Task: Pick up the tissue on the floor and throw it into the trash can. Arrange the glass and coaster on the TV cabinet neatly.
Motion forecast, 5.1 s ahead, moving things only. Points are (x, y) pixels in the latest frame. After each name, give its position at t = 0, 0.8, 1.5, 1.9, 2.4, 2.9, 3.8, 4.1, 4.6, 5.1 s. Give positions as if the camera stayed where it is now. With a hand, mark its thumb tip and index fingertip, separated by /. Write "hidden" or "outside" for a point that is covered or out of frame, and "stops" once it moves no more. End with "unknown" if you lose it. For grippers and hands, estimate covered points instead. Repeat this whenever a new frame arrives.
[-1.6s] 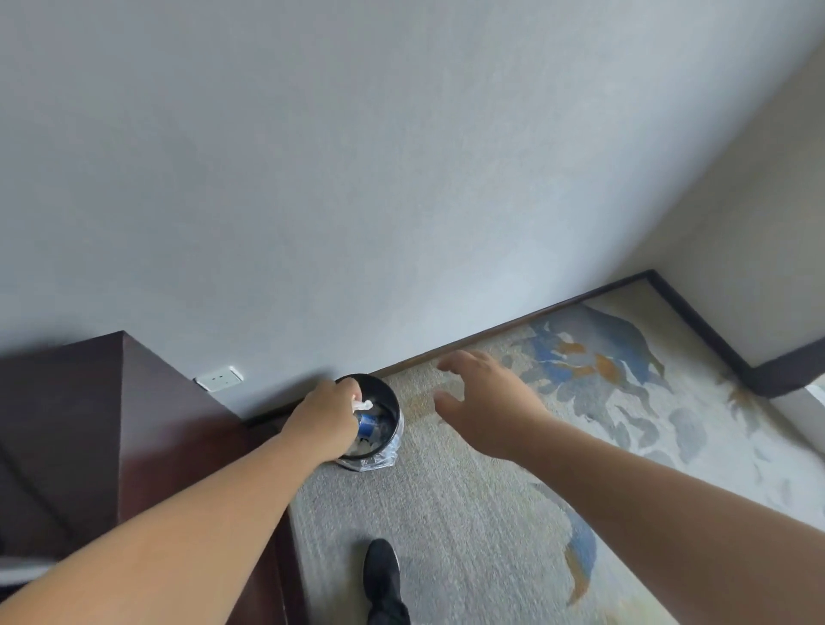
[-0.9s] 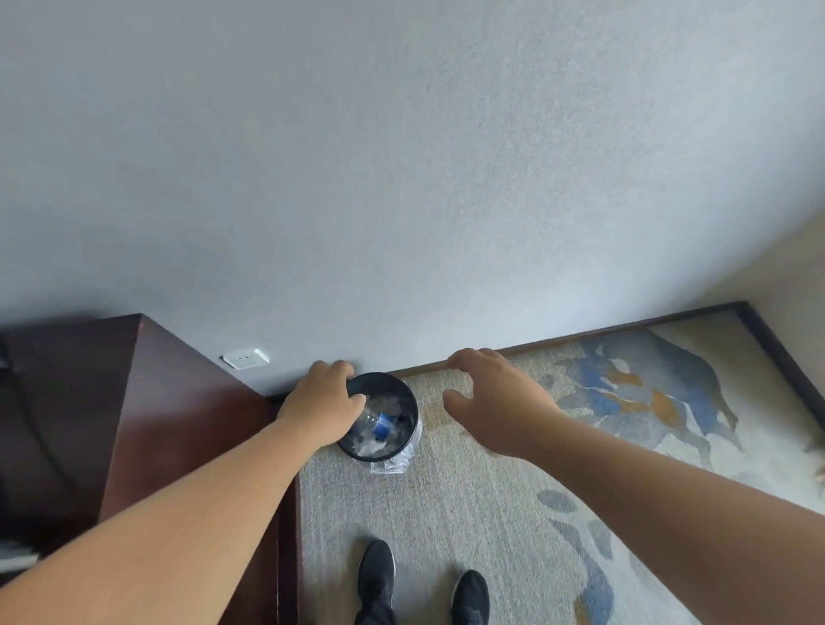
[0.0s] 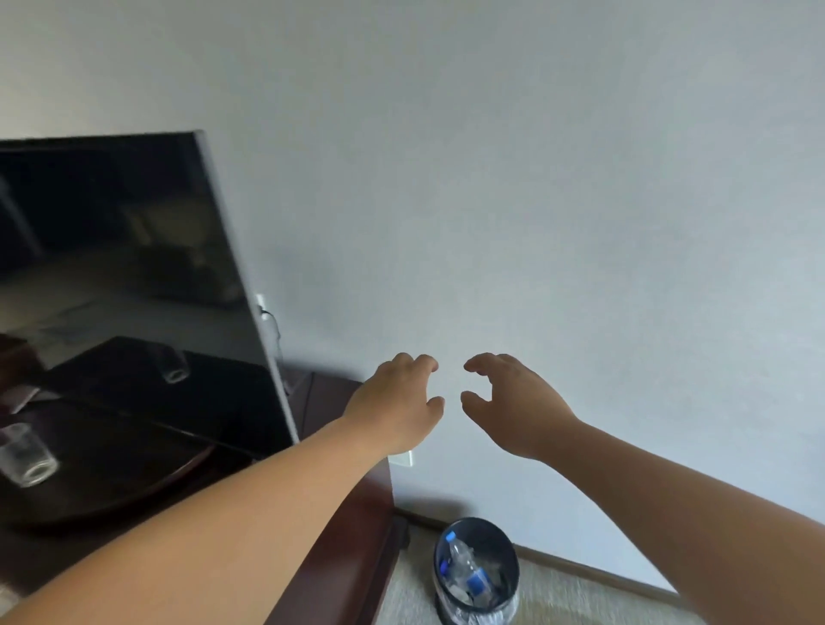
clear drinking glass: (25, 455) (25, 455) (25, 455) (25, 455) (25, 455) (16, 449) outside outside outside outside
left hand: (438, 391)/(430, 357) outside outside outside outside outside outside outside outside outside
right hand: (460, 390)/(461, 359) outside outside outside outside/(45, 428) outside/(16, 434) outside outside outside outside

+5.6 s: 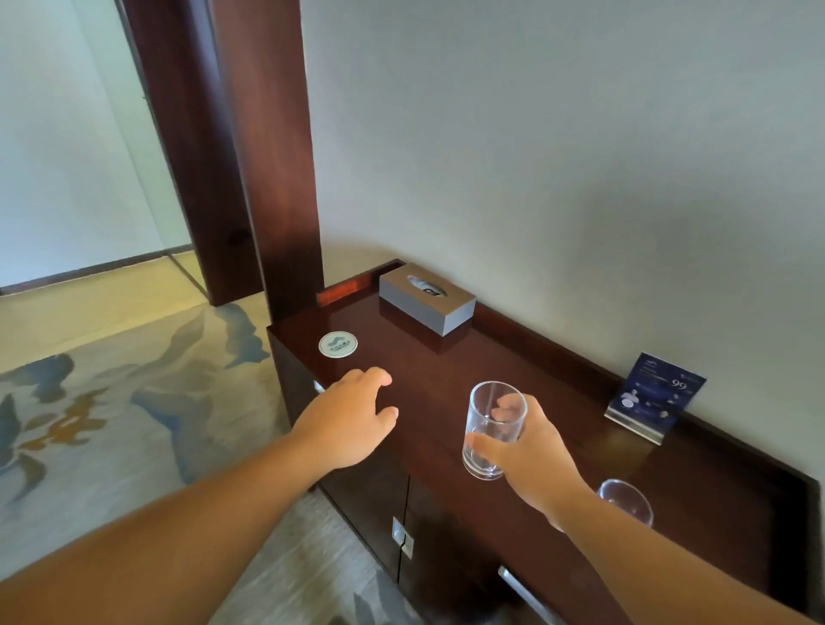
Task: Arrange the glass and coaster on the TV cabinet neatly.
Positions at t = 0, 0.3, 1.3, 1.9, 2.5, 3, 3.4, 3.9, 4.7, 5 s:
clear drinking glass: (492, 429) (475, 367) (384, 322) (389, 329) (403, 320) (468, 317) (553, 319) (557, 334) (546, 344) (548, 349)
round white coaster with green logo: (338, 344) (338, 344) (338, 344) (342, 345) (353, 326) (429, 319) (498, 321) (503, 333) (507, 355) (513, 358)
left hand: (398, 397)/(392, 369) (410, 337)/(407, 319) (326, 321)/(329, 312) (339, 345)/(332, 331) (354, 311)/(363, 311) (435, 301)/(442, 304) (500, 303)/(505, 306) (501, 310)/(513, 320) (504, 360)/(516, 337) (509, 359)/(522, 339)
right hand: (465, 429)/(491, 395) (453, 366)/(477, 344) (366, 325)/(387, 312) (372, 331)/(392, 317) (385, 322)/(410, 308) (452, 318)/(479, 305) (531, 316)/(562, 307) (536, 331)/(565, 323) (526, 341)/(552, 337) (528, 347)/(553, 342)

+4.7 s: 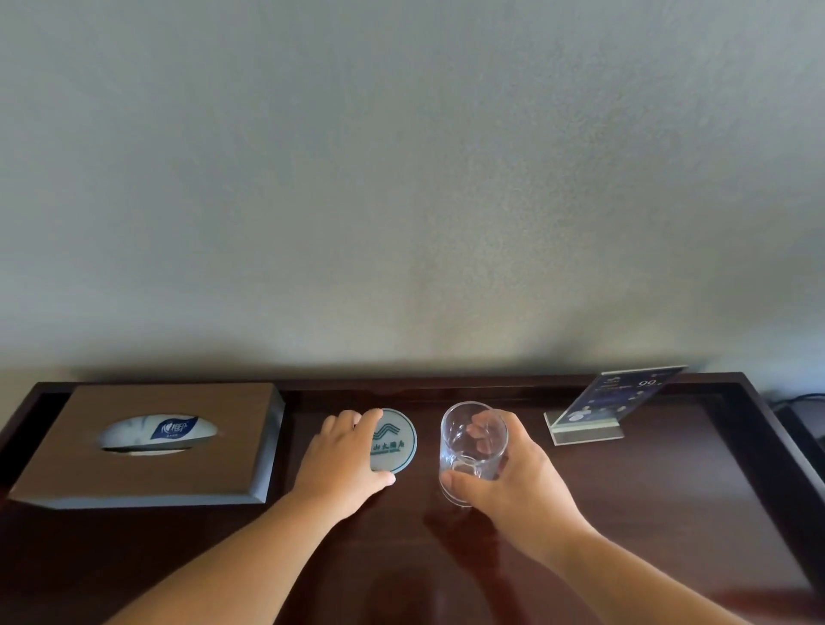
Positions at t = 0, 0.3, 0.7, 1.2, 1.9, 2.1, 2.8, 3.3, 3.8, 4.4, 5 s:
clear drinking glass: (470, 452) (474, 451) (454, 436) (394, 405) (393, 410) (393, 412) (392, 417) (392, 417) (392, 417) hidden hidden
left hand: (394, 467)/(381, 405) (397, 453)/(391, 402) (389, 441)/(382, 398) (338, 415)/(344, 375) (345, 423)/(348, 379) (347, 424)/(349, 379) (376, 430)/(371, 370) (512, 530)/(524, 444) outside outside unknown
right hand: (443, 481)/(468, 427) (447, 478)/(471, 429) (427, 457)/(449, 412) (370, 427)/(393, 377) (370, 434)/(391, 382) (376, 438)/(398, 378) (469, 460)/(496, 376) outside/(739, 503) outside unknown

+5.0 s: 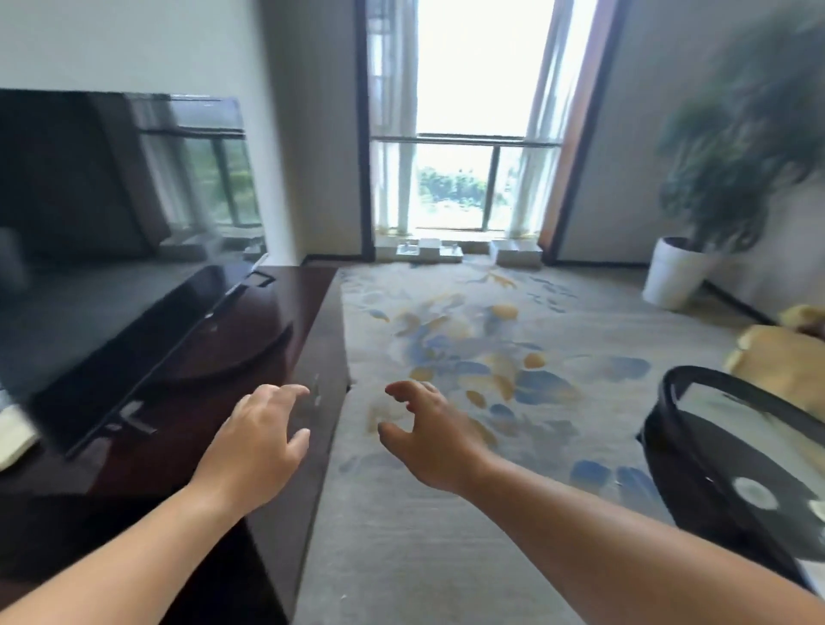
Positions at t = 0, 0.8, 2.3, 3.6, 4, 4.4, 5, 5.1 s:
round white coaster with green logo: (755, 494) (755, 494) (755, 494) (750, 491) (772, 481) outside outside outside
left hand: (295, 431)/(292, 389) (578, 323)/(585, 303) (783, 405)/(798, 403) (739, 468)/(748, 467) (753, 460)/(761, 459) (824, 426)/outside outside outside
right hand: (366, 424)/(373, 387) (625, 341)/(637, 331) (821, 431)/outside (763, 499)/(777, 502) (780, 486)/(781, 485) outside outside outside

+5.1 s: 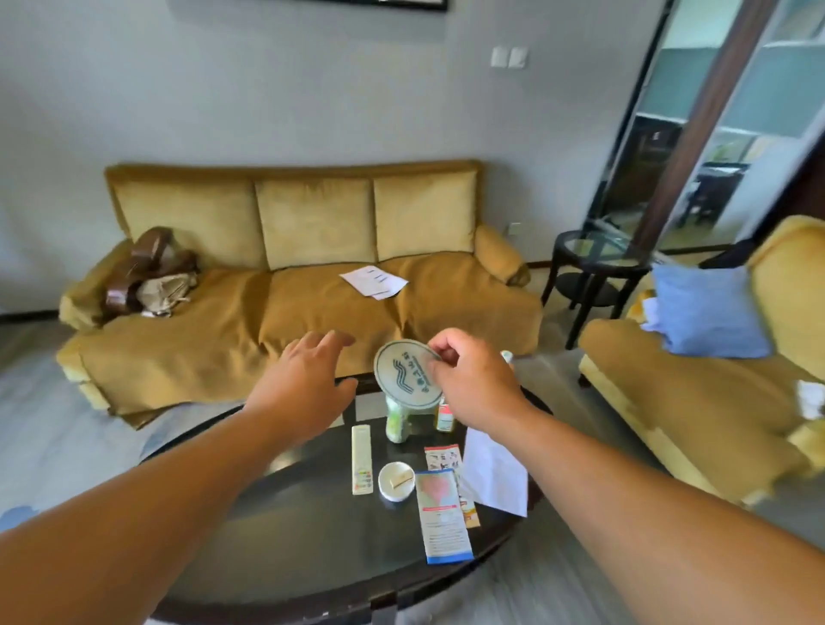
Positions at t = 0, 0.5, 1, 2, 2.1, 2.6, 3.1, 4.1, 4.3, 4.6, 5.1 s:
round white coaster with green logo: (410, 374) (804, 455) outside hidden hidden hidden hidden hidden hidden hidden hidden
left hand: (355, 370)/(352, 329) (672, 402)/(674, 341) outside unknown
right hand: (424, 358)/(420, 356) (807, 431)/(795, 423) outside unknown

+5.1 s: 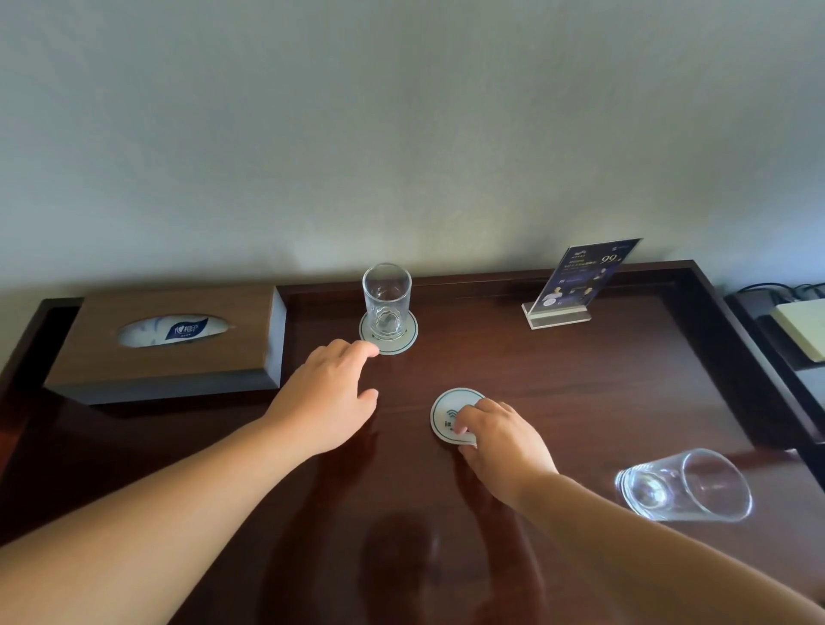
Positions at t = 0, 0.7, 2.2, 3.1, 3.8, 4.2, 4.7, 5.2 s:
round white coaster with green logo: (460, 416) (464, 403) (472, 320) stops
clear drinking glass: (683, 487) (683, 487) (683, 487) (683, 487) (682, 483) (615, 407) (511, 314) (479, 293)
left hand: (377, 379)/(379, 340) (373, 379)/(375, 341) (407, 368)/(404, 329) (608, 510)/(618, 454) (561, 520)/(560, 466) (515, 453)/(510, 399) (433, 360)/(432, 318) (420, 352)/(416, 317)
right hand: (463, 437)/(450, 421) (462, 430)/(468, 389) (482, 350)/(473, 324) (707, 578)/(743, 543) (653, 501)/(685, 457) (592, 432)/(614, 379) (487, 329)/(512, 292) (460, 310)/(480, 274)

